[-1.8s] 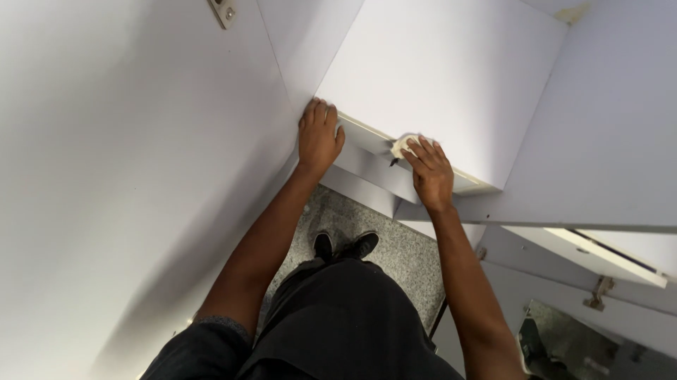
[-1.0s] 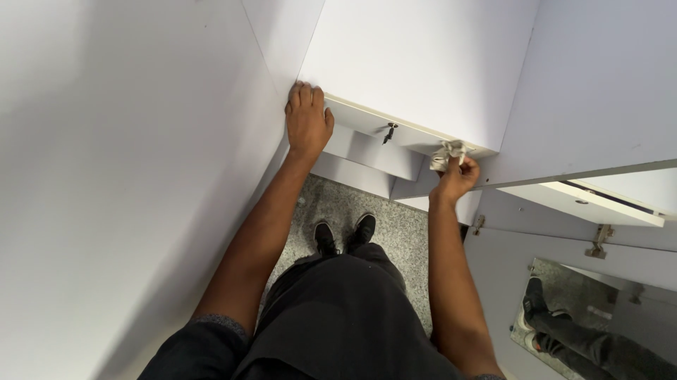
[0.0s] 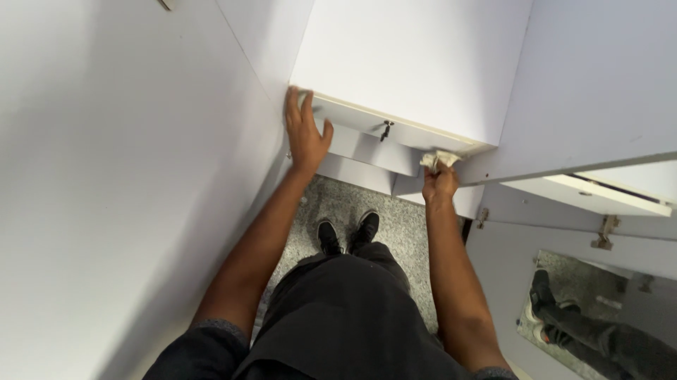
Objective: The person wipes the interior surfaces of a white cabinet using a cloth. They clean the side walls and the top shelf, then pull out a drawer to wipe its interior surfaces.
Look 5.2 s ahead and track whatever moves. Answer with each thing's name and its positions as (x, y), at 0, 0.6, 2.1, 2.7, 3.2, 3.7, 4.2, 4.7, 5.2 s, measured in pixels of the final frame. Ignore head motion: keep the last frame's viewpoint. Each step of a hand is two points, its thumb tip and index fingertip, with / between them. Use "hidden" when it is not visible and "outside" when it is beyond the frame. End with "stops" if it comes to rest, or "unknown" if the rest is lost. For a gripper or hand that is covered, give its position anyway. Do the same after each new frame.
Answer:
small white cloth: (439, 159) (433, 167) (436, 244) (421, 273) (457, 272) (425, 252) (368, 262) (381, 260) (383, 269)
white drawer: (387, 131) (384, 140) (365, 191) (358, 207) stops
left hand: (326, 123)/(308, 97) (302, 117)/(322, 123) (264, 220)/(289, 214) (252, 246)/(272, 233) (250, 272)/(248, 265) (372, 289)/(335, 273) (367, 298)/(331, 278) (396, 307)/(364, 303) (399, 306)/(373, 306)
right hand: (444, 159)/(446, 156) (441, 165)/(438, 160) (425, 244)/(441, 227) (411, 274)/(428, 256) (462, 265)/(455, 260) (443, 252)/(428, 246) (373, 259)/(359, 253) (381, 253)/(376, 256) (388, 266)/(375, 267)

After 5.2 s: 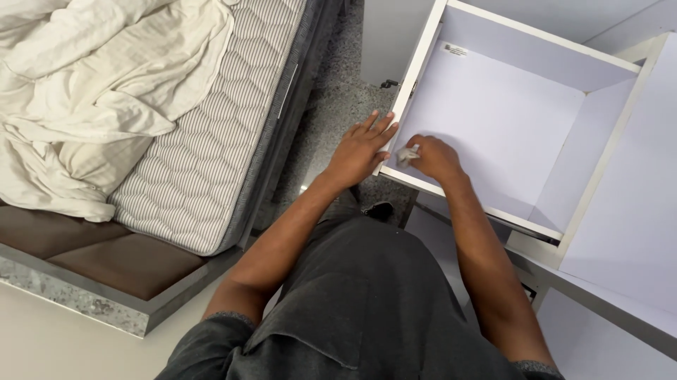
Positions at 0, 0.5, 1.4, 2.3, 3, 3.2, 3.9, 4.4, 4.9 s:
small white cloth: (407, 155) (412, 147) (420, 131) (413, 123) (426, 106) (421, 103) (421, 94) (422, 95) (425, 80)
left hand: (389, 157)/(397, 126) (401, 135)/(419, 112) (408, 153)/(405, 151) (408, 168)/(403, 166) (412, 134)/(423, 126) (402, 124)/(413, 81) stops
right hand: (411, 161)/(411, 147) (408, 149)/(412, 139) (423, 134)/(426, 128) (420, 134)/(413, 121) (419, 132)/(419, 113) (414, 131)/(415, 110) (416, 120)/(416, 101) (422, 117)/(420, 100) (425, 103)/(425, 84)

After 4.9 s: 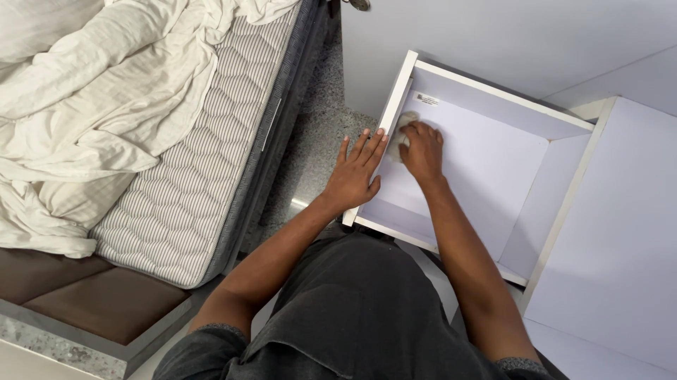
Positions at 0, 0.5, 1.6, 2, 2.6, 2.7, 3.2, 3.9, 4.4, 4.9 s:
small white cloth: (402, 129) (407, 123) (414, 109) (414, 123) (410, 183) (412, 197) (404, 208) (404, 206) (409, 196) (409, 195)
left hand: (375, 178)/(384, 137) (376, 178)/(384, 137) (378, 178)/(387, 141) (384, 184)/(388, 171) (380, 183)/(376, 175) (380, 182)/(375, 176) (382, 200)/(376, 194) (390, 198)/(389, 195) (389, 198)/(387, 196) (390, 206)/(389, 195)
right hand: (402, 149)/(402, 132) (409, 141)/(408, 126) (411, 129)/(416, 107) (411, 142)/(413, 127) (409, 176)/(417, 167) (411, 187)/(418, 180) (401, 216)/(401, 208) (404, 215)/(406, 199) (408, 206)/(411, 191) (411, 202)/(412, 187)

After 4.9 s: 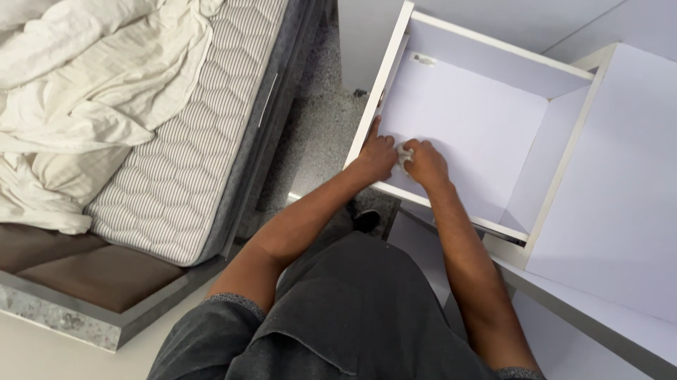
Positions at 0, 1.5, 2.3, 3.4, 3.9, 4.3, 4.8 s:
small white cloth: (404, 156) (403, 138) (408, 126) (411, 100) (418, 88) (420, 77) (424, 66)
left hand: (385, 167)/(384, 157) (384, 163)/(383, 162) (387, 157)/(386, 154) (393, 151)/(394, 142) stops
right hand: (406, 164)/(407, 148) (411, 147)/(407, 134) (419, 131)/(409, 121) (413, 112)/(412, 99) (424, 98)/(416, 90) (429, 88)/(419, 80) (435, 75)/(425, 67)

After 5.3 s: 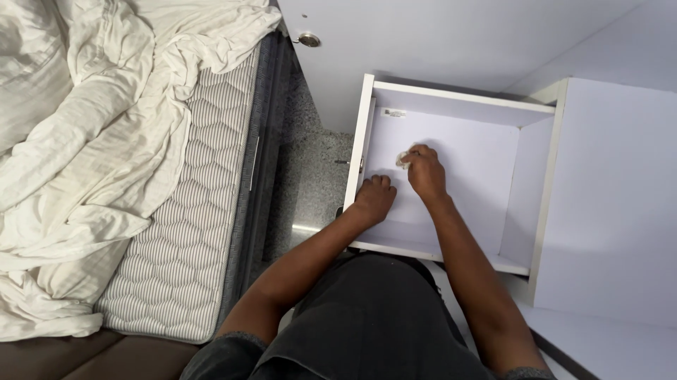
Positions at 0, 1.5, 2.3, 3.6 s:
small white cloth: (405, 159) (409, 205) (406, 211) (413, 186)
right hand: (415, 163)/(404, 159) (420, 209)/(413, 200) (417, 212)/(408, 204) (421, 191)/(415, 188)

